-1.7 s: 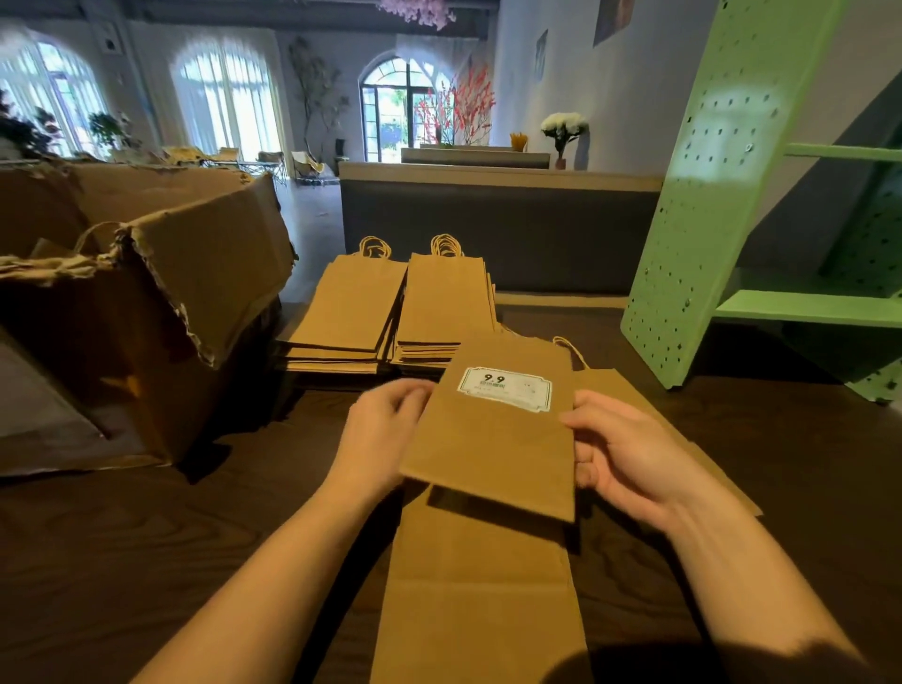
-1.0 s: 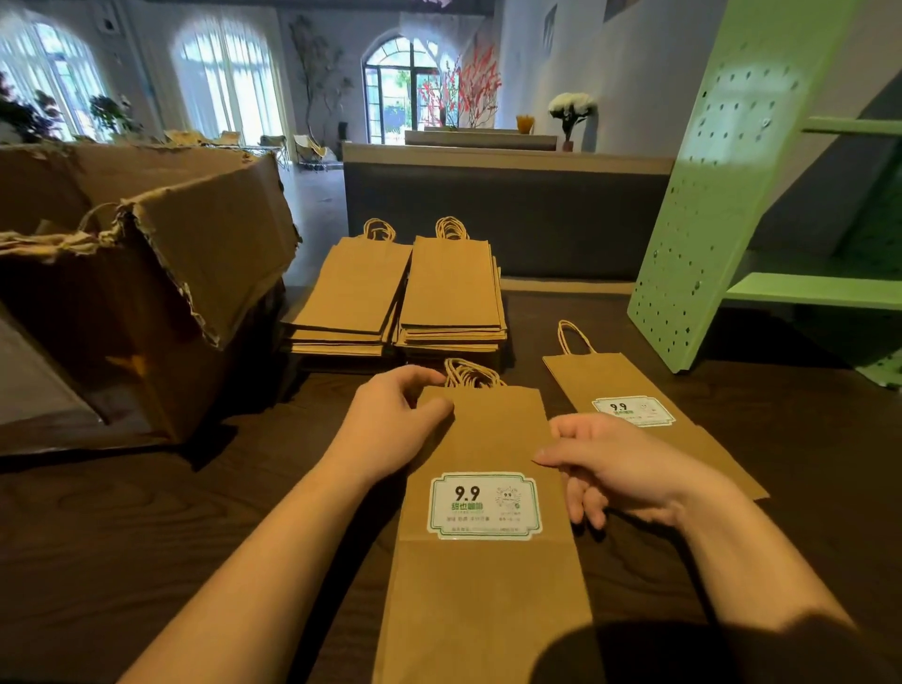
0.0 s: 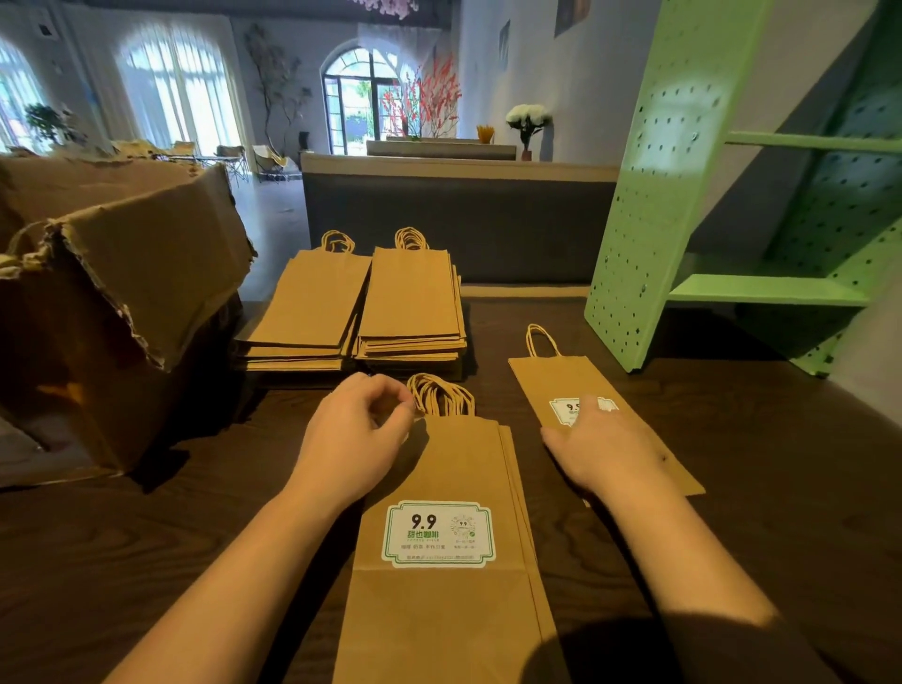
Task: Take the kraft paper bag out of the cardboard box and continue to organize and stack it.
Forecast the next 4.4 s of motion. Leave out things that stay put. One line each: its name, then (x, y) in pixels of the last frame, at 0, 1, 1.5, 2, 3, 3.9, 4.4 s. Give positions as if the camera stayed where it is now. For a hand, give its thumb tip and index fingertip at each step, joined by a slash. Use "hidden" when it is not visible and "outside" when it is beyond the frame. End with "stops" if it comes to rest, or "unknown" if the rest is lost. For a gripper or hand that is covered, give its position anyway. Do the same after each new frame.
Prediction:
kraft paper bag with label: (599, 416) (587, 326) (472, 384) (462, 510) (447, 538) (450, 516) (456, 523)
left hand: (410, 399)/(417, 401) (458, 437)/(465, 440) (389, 347)/(423, 352) (421, 404)/(406, 354) (420, 408)/(407, 422) (400, 410)/(404, 365) (374, 355)/(393, 348)
right hand: (546, 427)/(586, 412) (646, 347)/(621, 339) (517, 388)/(493, 379) (500, 393)/(481, 373) (490, 429)/(489, 407) (478, 422)/(475, 373) (465, 356)/(479, 342)

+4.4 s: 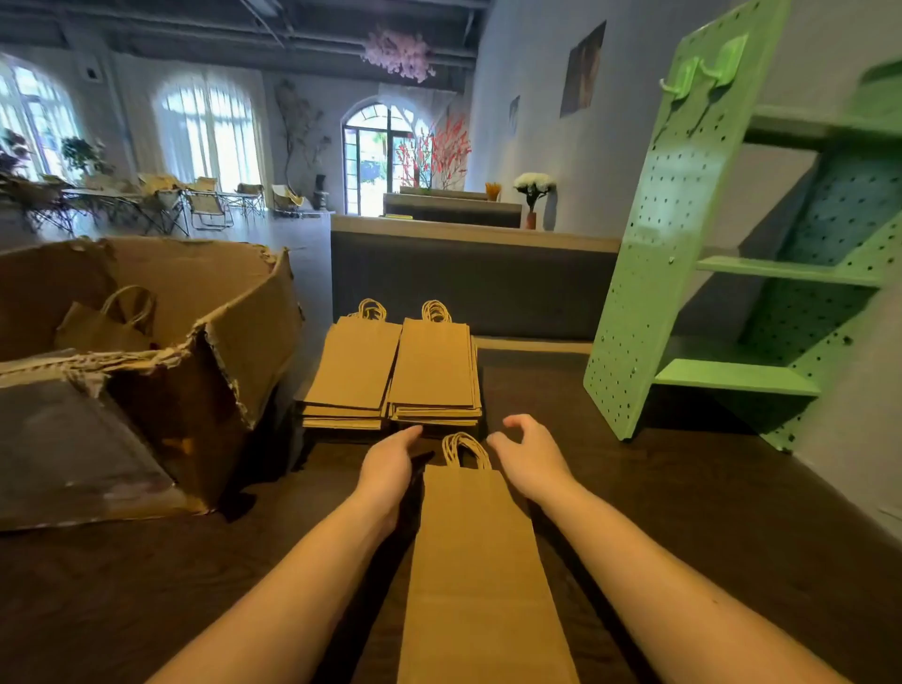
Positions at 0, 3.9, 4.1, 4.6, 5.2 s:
bunch of kraft paper bags: (101, 330) (204, 342) (207, 342) (212, 350) (186, 339)
left hand: (417, 426)/(431, 420) (109, 388)/(96, 394) (132, 380)/(113, 393) (169, 373)/(158, 384) (164, 278)/(157, 284)
right hand: (488, 429)/(498, 416) (221, 340)/(235, 345) (217, 339)/(240, 344) (217, 327)/(215, 332) (169, 288)/(183, 307)

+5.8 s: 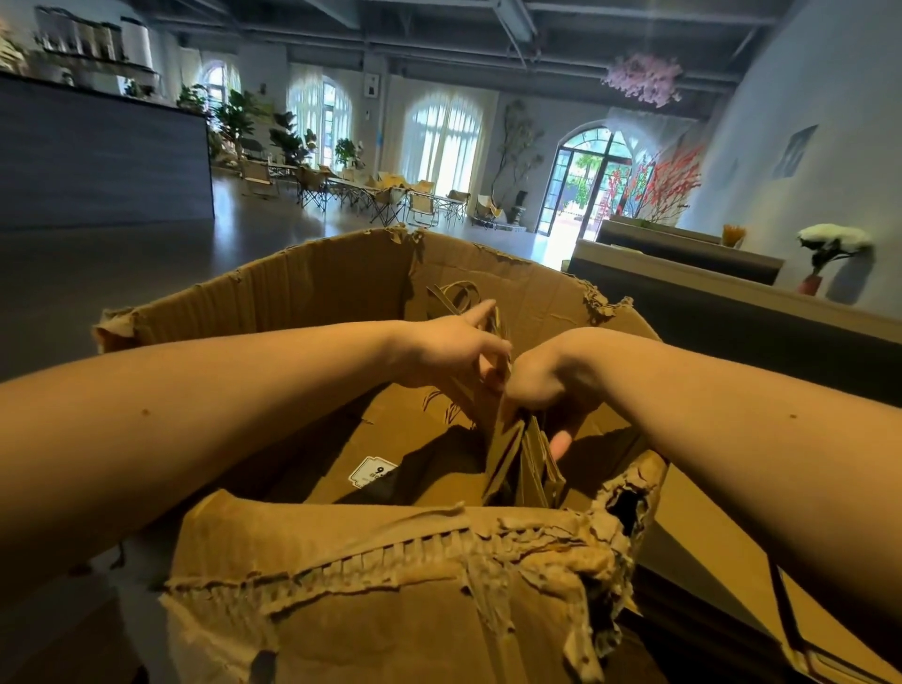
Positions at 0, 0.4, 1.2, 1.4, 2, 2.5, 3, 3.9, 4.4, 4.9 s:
bunch of kraft paper bags: (514, 430) (472, 384) outside hidden hidden hidden hidden hidden hidden hidden
left hand: (504, 355)/(490, 302) (449, 290)/(412, 292) (708, 108)/(707, 133) outside outside outside outside outside outside outside
right hand: (505, 425)/(506, 430) (487, 342)/(485, 359) outside/(829, 178) outside outside outside outside outside outside outside

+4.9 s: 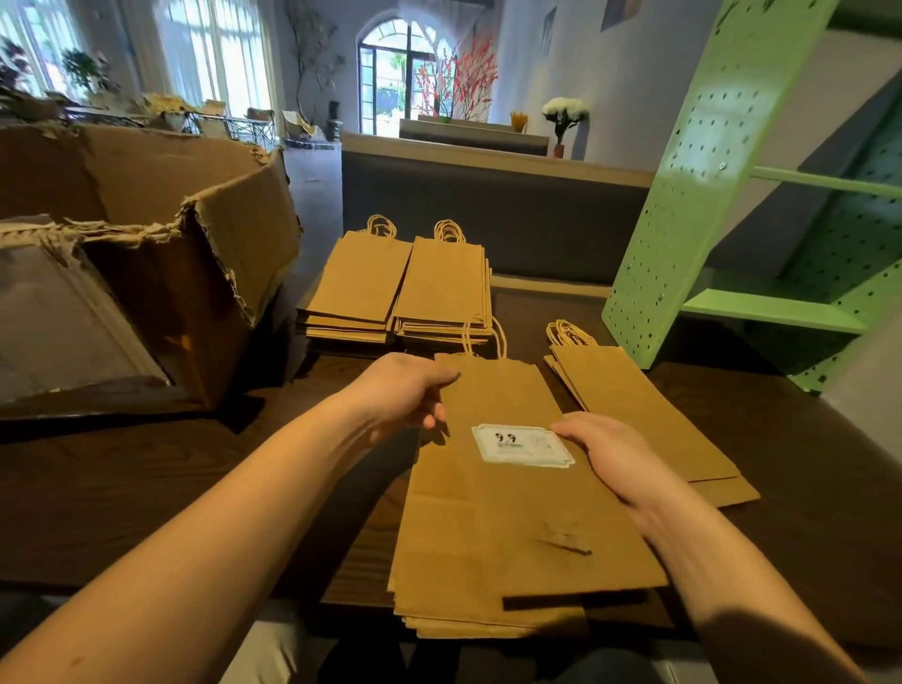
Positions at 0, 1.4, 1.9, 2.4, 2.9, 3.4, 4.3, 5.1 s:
kraft paper bag with label and tear: (536, 472) (478, 480) (478, 480) (478, 480) hidden hidden hidden hidden
kraft paper bag with label: (644, 412) (635, 402) (598, 405) (550, 408) (487, 469) (481, 475) stops
kraft paper bag with label: hidden hidden hidden (644, 398) (644, 398) (644, 398) (606, 398) (536, 437)
left hand: (455, 367)/(462, 390) (531, 396)/(516, 410) (528, 377)/(548, 356) (469, 295)/(506, 322) (475, 365)/(459, 370) (470, 363)/(453, 380) (524, 393)/(527, 400) (461, 344)/(469, 322)
right hand: (548, 430)/(536, 444) (565, 370)/(598, 345) unknown

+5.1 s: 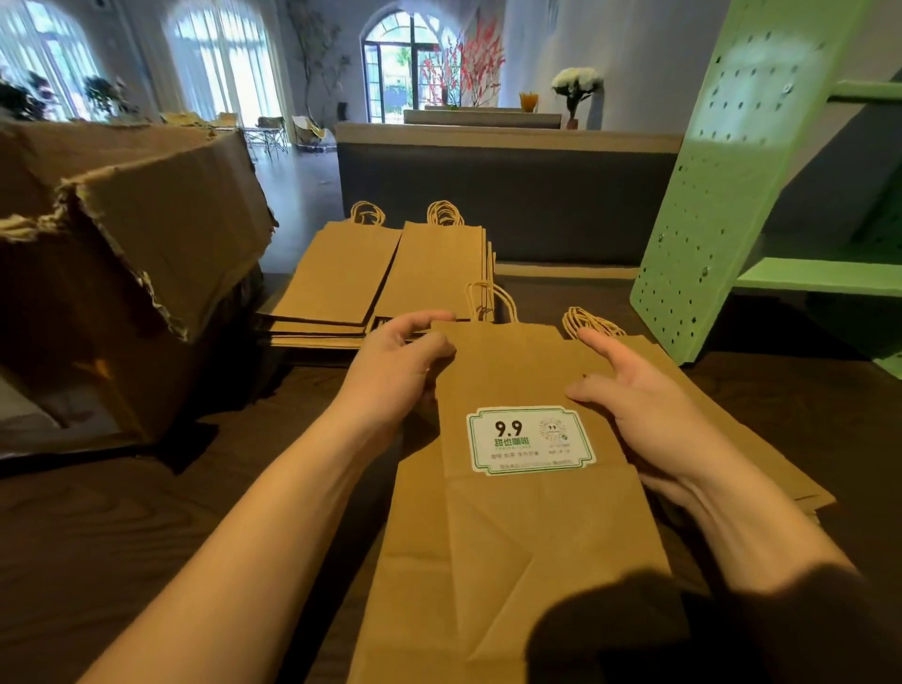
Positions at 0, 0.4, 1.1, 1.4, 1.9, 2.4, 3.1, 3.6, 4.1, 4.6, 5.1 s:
kraft paper bag with label: (543, 487) (479, 527) (460, 548) (467, 541) (467, 541) (467, 541) (467, 541) hidden hidden hidden hidden
kraft paper bag with label: (726, 426) (726, 426) (726, 426) (726, 426) (687, 414) (662, 364) (498, 423) (483, 501) (473, 529) stops
left hand: (449, 344)/(460, 316) (439, 354)/(447, 362) (448, 354)/(436, 376) (498, 353)/(502, 362) (508, 383)/(517, 391) (515, 403)/(519, 411) (459, 334)/(458, 313) (453, 343)/(458, 335) (444, 345)/(432, 374) (515, 391)/(522, 401) (514, 400)/(523, 402)
right hand: (562, 386)/(570, 328) (532, 412)/(539, 364) (518, 420)/(513, 381) (578, 387)/(596, 381) (595, 410)/(668, 372) (644, 312)/(629, 328) (513, 380)/(510, 347) (539, 390)/(538, 338) (516, 405)/(515, 377) (589, 409)/(634, 385) (602, 414)/(686, 376)

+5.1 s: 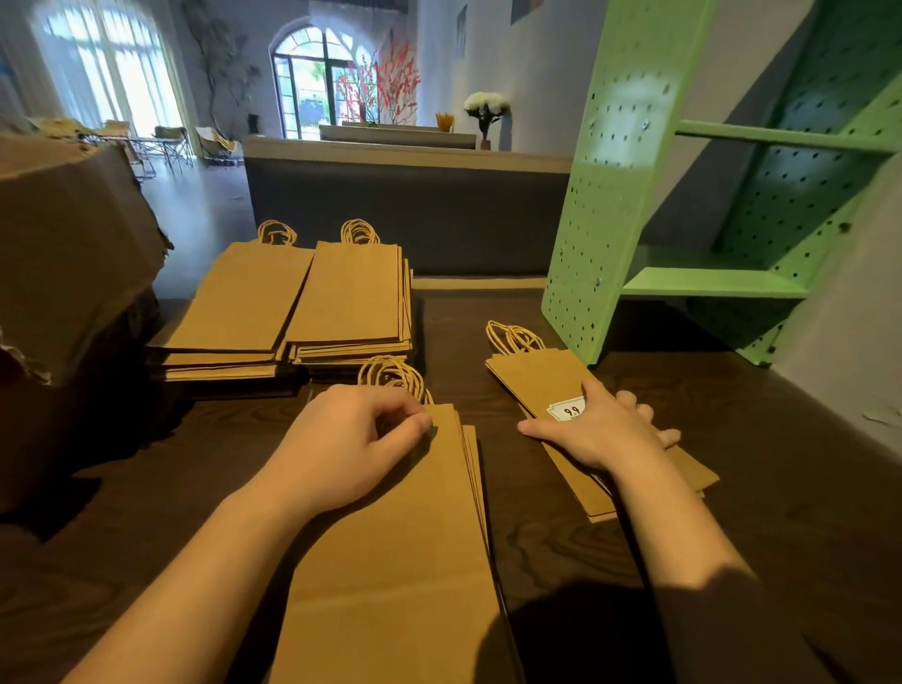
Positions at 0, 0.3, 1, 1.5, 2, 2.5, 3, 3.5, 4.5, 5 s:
kraft paper bag with label: (592, 420) (546, 394) (445, 451) (414, 497) (356, 550) (362, 553) (385, 544) (405, 544) stops
kraft paper bag with label: hidden hidden hidden (572, 420) (572, 420) (572, 420) (572, 420) (572, 420) (568, 422) (557, 369)
left hand: (429, 416)/(439, 417) (425, 414)/(435, 417) (360, 341)/(358, 338) (354, 349)/(354, 338) (353, 378)/(366, 386) (338, 369)/(368, 379) (325, 377)/(361, 382) (314, 373)/(342, 374) (429, 422)/(439, 426) (430, 412)/(440, 418)
right hand: (517, 420)/(589, 378) (491, 398)/(540, 350) (483, 377)/(485, 317) (472, 440)/(444, 363) (447, 507)/(406, 428) (476, 363)/(459, 355) (451, 366)/(438, 351) (446, 365)/(426, 355) (508, 415)/(558, 384) (558, 324)/(548, 352)

